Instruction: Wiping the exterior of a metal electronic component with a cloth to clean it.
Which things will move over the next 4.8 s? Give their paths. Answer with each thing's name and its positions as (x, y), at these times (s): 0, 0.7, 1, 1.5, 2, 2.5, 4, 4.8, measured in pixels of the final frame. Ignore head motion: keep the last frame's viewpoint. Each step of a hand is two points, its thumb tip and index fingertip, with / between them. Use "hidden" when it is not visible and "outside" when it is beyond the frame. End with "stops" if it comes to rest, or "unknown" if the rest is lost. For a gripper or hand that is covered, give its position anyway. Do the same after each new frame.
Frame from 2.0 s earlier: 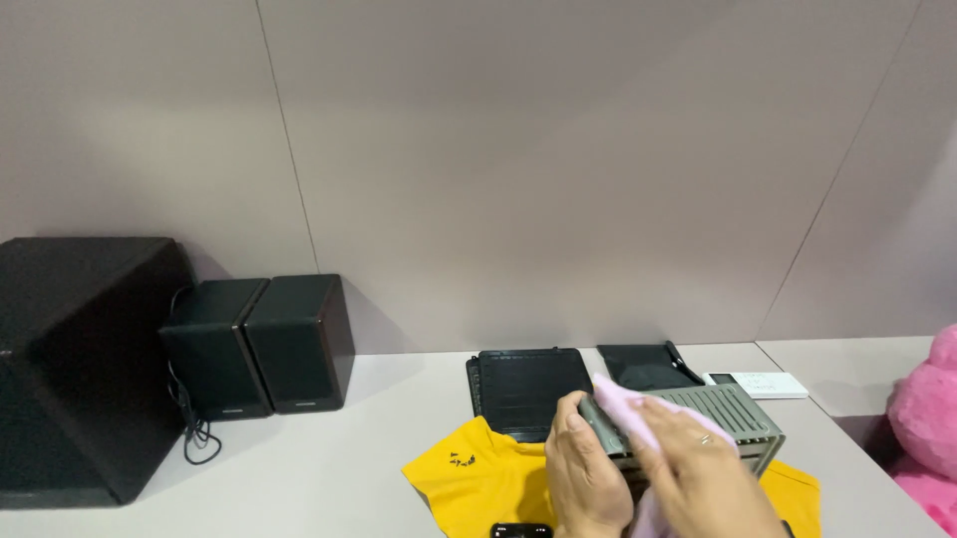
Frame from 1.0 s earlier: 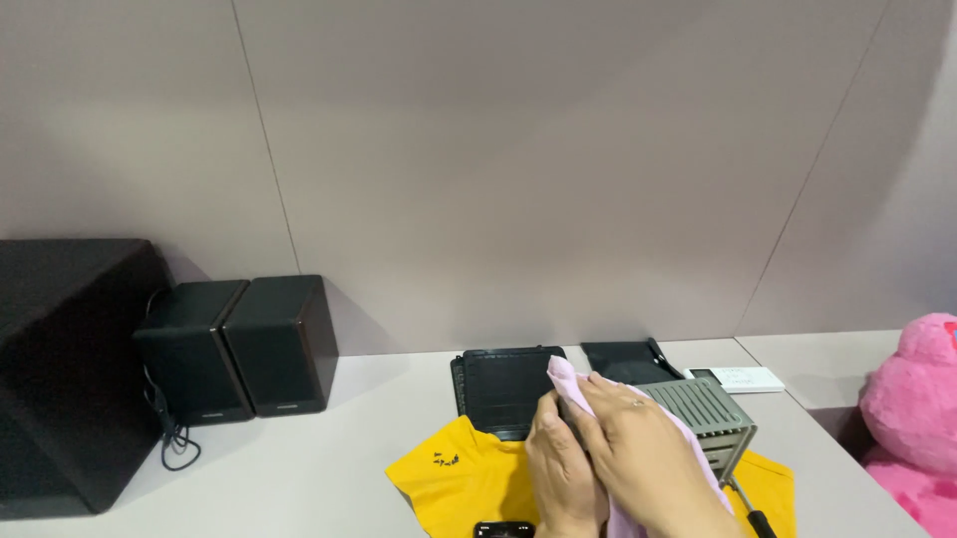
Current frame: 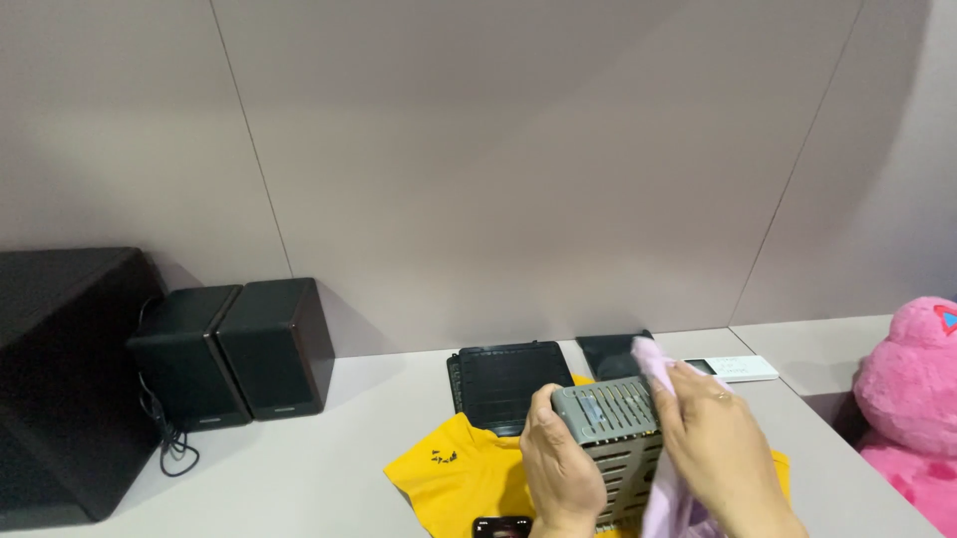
lilac cloth with blue lettering: (668, 448) (656, 421) (644, 426) (659, 446) (646, 437) (689, 441) (654, 438) (686, 419)
gray slotted metal electronic component: (640, 439) (664, 433) (664, 432) (639, 440) (647, 436) (644, 445) (650, 435) (643, 436)
left hand: (542, 417)/(568, 394) (564, 421)/(550, 389) (533, 420)/(559, 385) (544, 414)/(572, 397) (554, 409)/(560, 389) (660, 443)/(603, 397) (632, 416)/(612, 405) (628, 420)/(609, 397)
right hand: (655, 379)/(649, 355) (594, 433)/(580, 386) (573, 435)/(557, 391) (648, 390)/(615, 350) (626, 429)/(604, 385) (654, 393)/(636, 352) (641, 437)/(633, 395) (633, 414)/(615, 373)

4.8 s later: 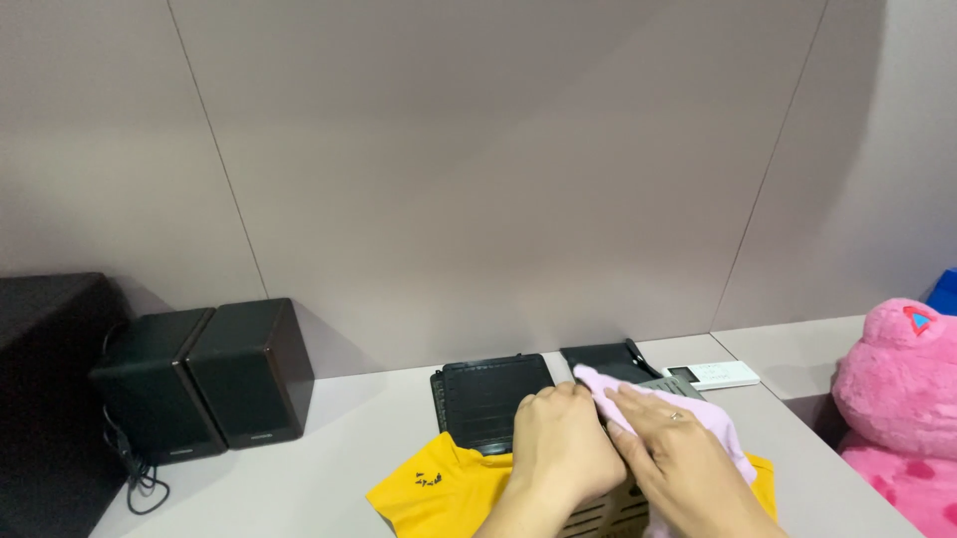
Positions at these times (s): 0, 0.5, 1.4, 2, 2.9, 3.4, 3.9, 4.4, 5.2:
lilac cloth with blue lettering: (665, 430) (668, 444) (670, 430) (654, 445) (623, 447) (656, 427) (659, 460) (623, 472) (684, 455)
left hand: (610, 432)/(590, 410) (646, 458)/(587, 401) (607, 434)/(588, 413) (610, 433)/(590, 409) (552, 379)/(573, 363) (531, 416)/(527, 364) stops
right hand: (613, 427)/(595, 385) (653, 406)/(653, 377) (613, 431)/(600, 389) (610, 433)/(596, 395) (600, 444)/(588, 406) (567, 403)/(562, 375) (635, 392)/(637, 379) (584, 418)/(563, 382) (661, 388)/(648, 373)

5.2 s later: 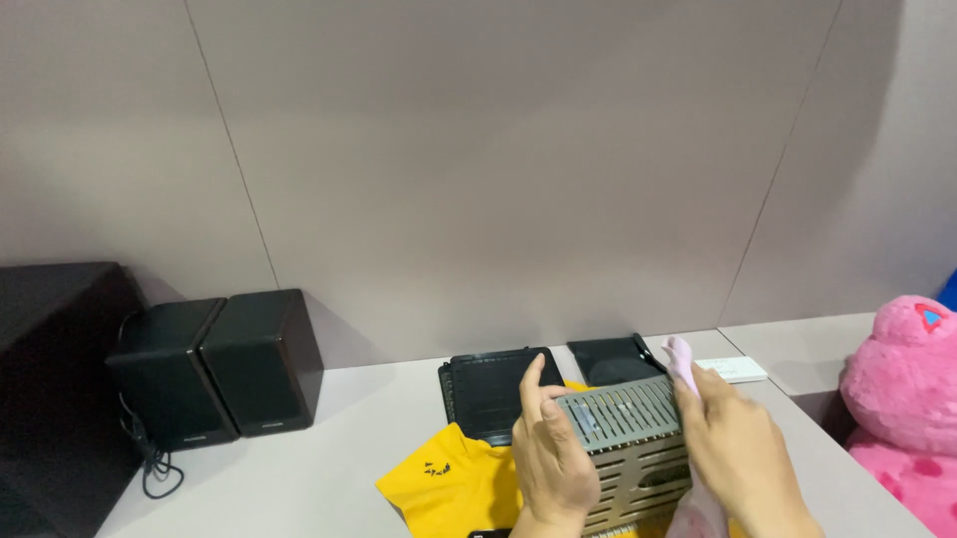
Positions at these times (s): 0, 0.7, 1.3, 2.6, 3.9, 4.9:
lilac cloth with blue lettering: (697, 448) (673, 423) (639, 438) (647, 427) (630, 455) (642, 466)
left hand: (543, 405)/(539, 355) (538, 414)/(541, 360) (523, 416)/(523, 362) (542, 405)/(534, 361) (531, 415)/(535, 362) (527, 417)/(527, 361)
right hand: (674, 381)/(660, 366) (611, 408)/(588, 373) (553, 417)/(546, 386) (597, 452)/(585, 410) (608, 432)/(593, 394) (619, 419)/(615, 389)

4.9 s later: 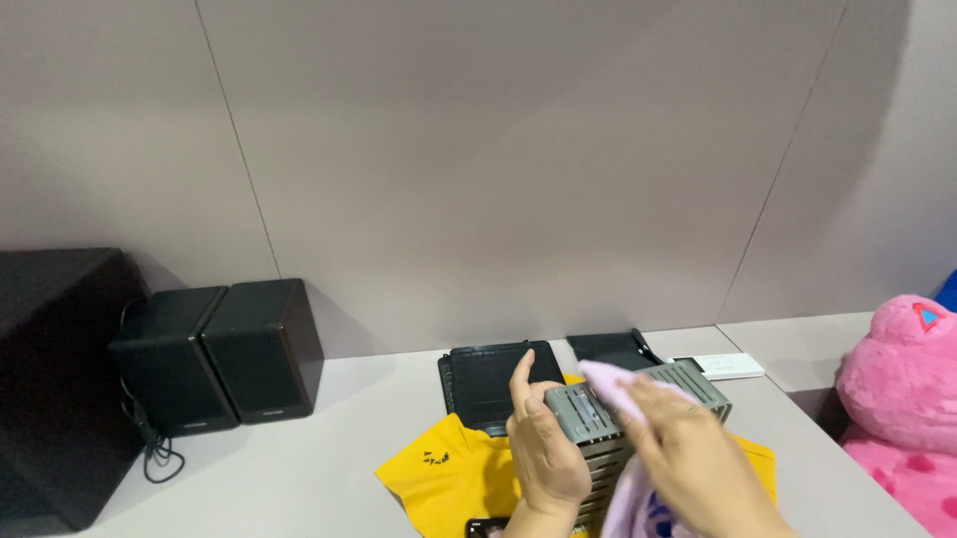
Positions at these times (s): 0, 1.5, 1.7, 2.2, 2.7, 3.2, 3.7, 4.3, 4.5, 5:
lilac cloth with blue lettering: (640, 456) (644, 463) (648, 464) (683, 459) (679, 447) (674, 454) (664, 447) (678, 457) (636, 481) (640, 467)
left hand: (529, 404)/(529, 351) (636, 399)/(604, 366) (640, 436)/(624, 359) (657, 399)/(632, 355) (654, 395)/(632, 355) (655, 393)/(631, 354) (634, 397)/(612, 358) (653, 399)/(636, 359) (587, 432)/(579, 376) (585, 399)/(583, 385)
right hand: (619, 409)/(615, 380) (643, 385)/(621, 397) (656, 377)/(632, 363) (549, 410)/(555, 413) (509, 419)/(515, 423) (510, 515)/(516, 516) unknown

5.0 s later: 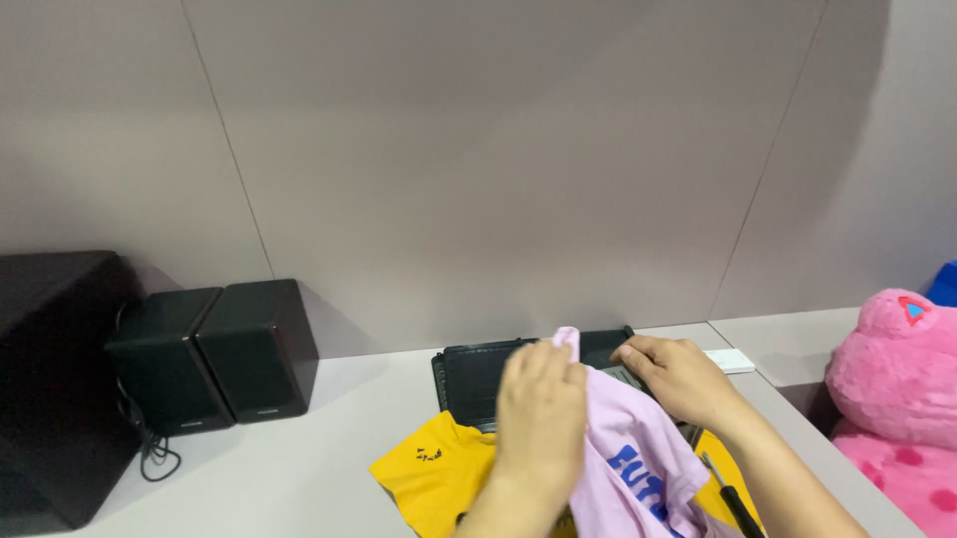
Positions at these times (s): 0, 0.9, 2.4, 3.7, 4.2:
lilac cloth with blue lettering: (628, 451) (665, 471) (616, 510) (626, 518) (651, 521)
gray slotted metal electronic component: (622, 418) (623, 433) (622, 434) (613, 436) (610, 433)
left hand: (574, 386)/(573, 374) (666, 418)/(585, 388) (593, 373)/(628, 355) (567, 470)/(551, 421) (568, 472)/(551, 423)
right hand: (625, 349)/(615, 367) (635, 355)/(622, 374) (619, 432)/(630, 387) (607, 426)/(602, 397) (617, 410)/(614, 382)

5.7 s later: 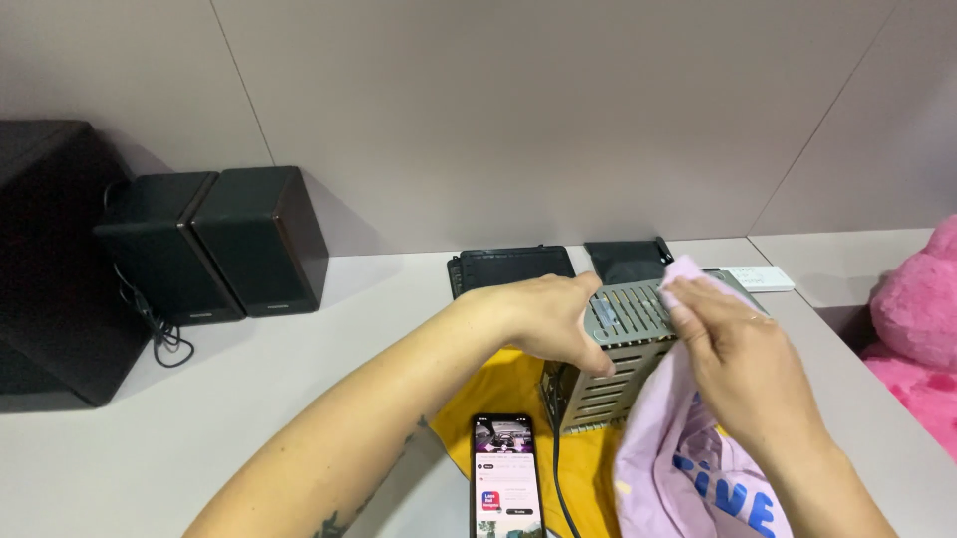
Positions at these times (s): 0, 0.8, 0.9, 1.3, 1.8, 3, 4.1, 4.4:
lilac cloth with blue lettering: (691, 433) (679, 426) (693, 422) (665, 402) (688, 391) (691, 413) (703, 446) (700, 447)
gray slotted metal electronic component: (640, 342) (643, 334) (643, 332) (655, 325) (639, 321) (639, 334) (651, 346) (646, 346)
left hand: (609, 375)/(588, 301) (595, 302)/(596, 269) (593, 307)/(594, 269) (596, 319)/(599, 269) (603, 314)/(613, 271) (600, 365)/(601, 294) (604, 369)/(605, 294) (603, 366)/(612, 305)
right hand: (659, 321)/(647, 293) (658, 332)/(641, 302) (679, 311)/(668, 288) (654, 339)/(632, 308) (677, 322)/(662, 293) (674, 320)/(661, 290) (666, 334)/(652, 303) (665, 340)/(650, 306)

